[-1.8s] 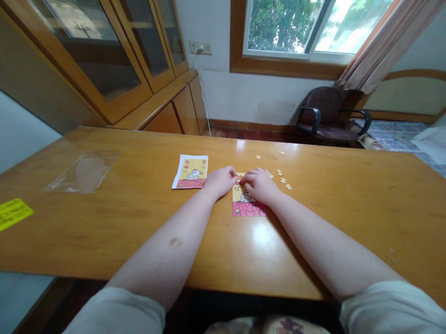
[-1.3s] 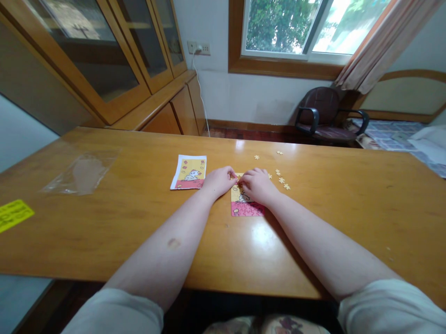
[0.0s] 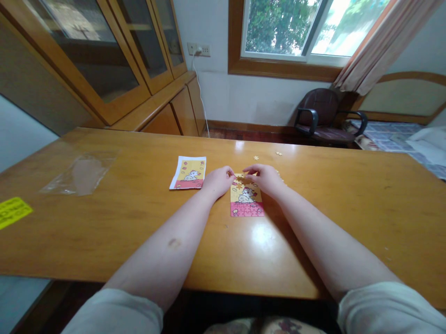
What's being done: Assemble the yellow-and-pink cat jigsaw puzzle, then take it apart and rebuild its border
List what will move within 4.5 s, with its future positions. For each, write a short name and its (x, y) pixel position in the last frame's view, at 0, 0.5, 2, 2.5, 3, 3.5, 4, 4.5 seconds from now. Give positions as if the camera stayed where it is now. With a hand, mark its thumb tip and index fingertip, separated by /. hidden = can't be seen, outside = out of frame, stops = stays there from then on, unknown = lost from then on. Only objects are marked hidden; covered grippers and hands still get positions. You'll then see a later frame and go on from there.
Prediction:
small yellow jigsaw piece: (245, 174) (237, 178) (236, 182) hidden hidden hidden hidden hidden
small yellow jigsaw piece: (286, 188) (286, 188) (286, 188) (286, 188) (286, 188) (266, 181) (239, 186) (238, 187)
right hand: (247, 176)/(244, 172) (238, 183)/(237, 178) (235, 188)/(237, 180) (283, 186)/(288, 181) (284, 188)/(284, 186) (272, 183)/(264, 181) (246, 190)/(238, 190) (244, 188)/(236, 188)

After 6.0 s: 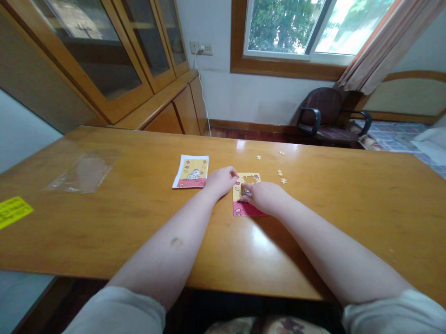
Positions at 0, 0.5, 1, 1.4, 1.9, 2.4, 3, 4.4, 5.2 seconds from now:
small yellow jigsaw piece: (259, 157) (259, 157) (259, 157) (260, 161) (265, 171) (263, 173) (248, 176) (243, 180) hidden
right hand: (241, 197)/(243, 187) (237, 195)/(239, 185) (260, 164)/(265, 157) (259, 166)/(258, 163) (270, 172)/(264, 172) (266, 175)/(264, 173) (252, 180)/(248, 178) (247, 181)/(244, 181) (272, 164)/(266, 163)

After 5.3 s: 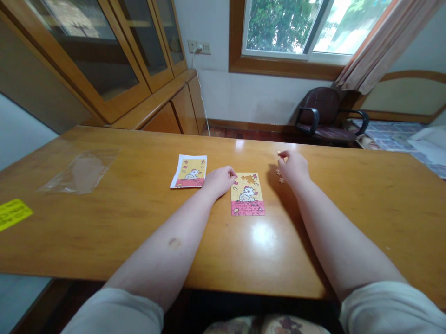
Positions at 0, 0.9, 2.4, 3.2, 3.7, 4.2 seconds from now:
small yellow jigsaw piece: (279, 152) (273, 163) (246, 177) (245, 178) (246, 178) hidden
right hand: (281, 159)/(278, 156) (274, 165)/(275, 163) (246, 178)/(245, 178) (246, 180)/(243, 180) (249, 178)/(245, 179) (266, 167)/(262, 166)

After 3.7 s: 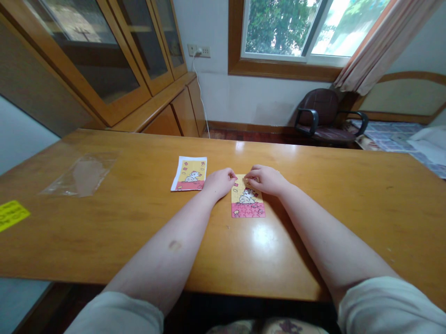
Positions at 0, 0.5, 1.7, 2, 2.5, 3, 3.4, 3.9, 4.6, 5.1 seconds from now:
small yellow jigsaw piece: hidden hidden (271, 185) (264, 181) (262, 175) (261, 177) (263, 177) (260, 177) (249, 177) (251, 178)
right hand: (249, 180)/(246, 180) (266, 169)/(262, 168) (275, 189)/(275, 186) (274, 189)/(273, 188) (264, 183)/(262, 181) (265, 182)/(261, 180) (264, 183)/(265, 180) (265, 184)/(264, 181) (250, 178)/(248, 177) (252, 179)/(250, 179)

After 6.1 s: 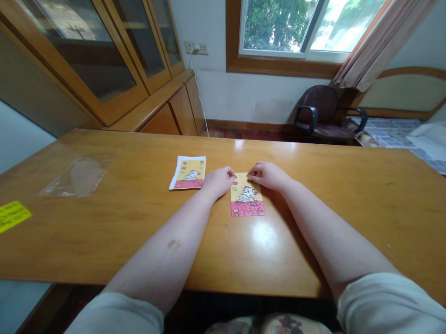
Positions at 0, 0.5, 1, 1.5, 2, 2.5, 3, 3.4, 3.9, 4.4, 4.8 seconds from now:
left hand: (233, 178)/(233, 178) (233, 178)/(233, 178) (233, 178)/(233, 177) (233, 177)/(233, 177) (243, 185)/(247, 179) (247, 188)/(250, 178) (250, 192)/(255, 179) (250, 193)/(255, 179) (248, 186)/(252, 178) (246, 186)/(247, 177) (245, 186)/(248, 176)
right hand: (250, 178)/(249, 178) (250, 178)/(249, 179) (250, 178)/(249, 178) (250, 176)/(250, 178) (255, 178)/(254, 179) (256, 176)/(255, 177) (257, 174)/(256, 177) (256, 178)/(255, 179) (265, 167)/(265, 170) (275, 172)/(281, 173) (274, 175)/(275, 174)

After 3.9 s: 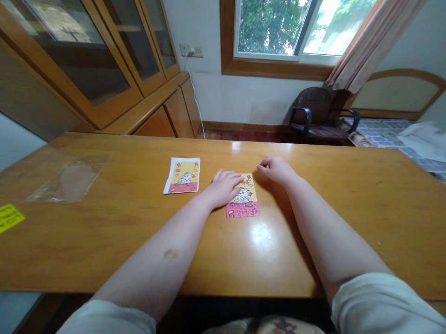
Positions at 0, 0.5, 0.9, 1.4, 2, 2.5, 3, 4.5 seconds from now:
small yellow jigsaw piece: hidden (271, 173) (266, 174) (245, 180) (244, 180) (244, 179) (247, 181) (248, 179)
right hand: (259, 168)/(259, 171) (270, 173)/(276, 174) (269, 176)/(270, 175) (246, 182)/(246, 181) (244, 182)/(244, 182) (245, 183)/(244, 182) (248, 183)/(251, 181) (248, 184)/(252, 179)

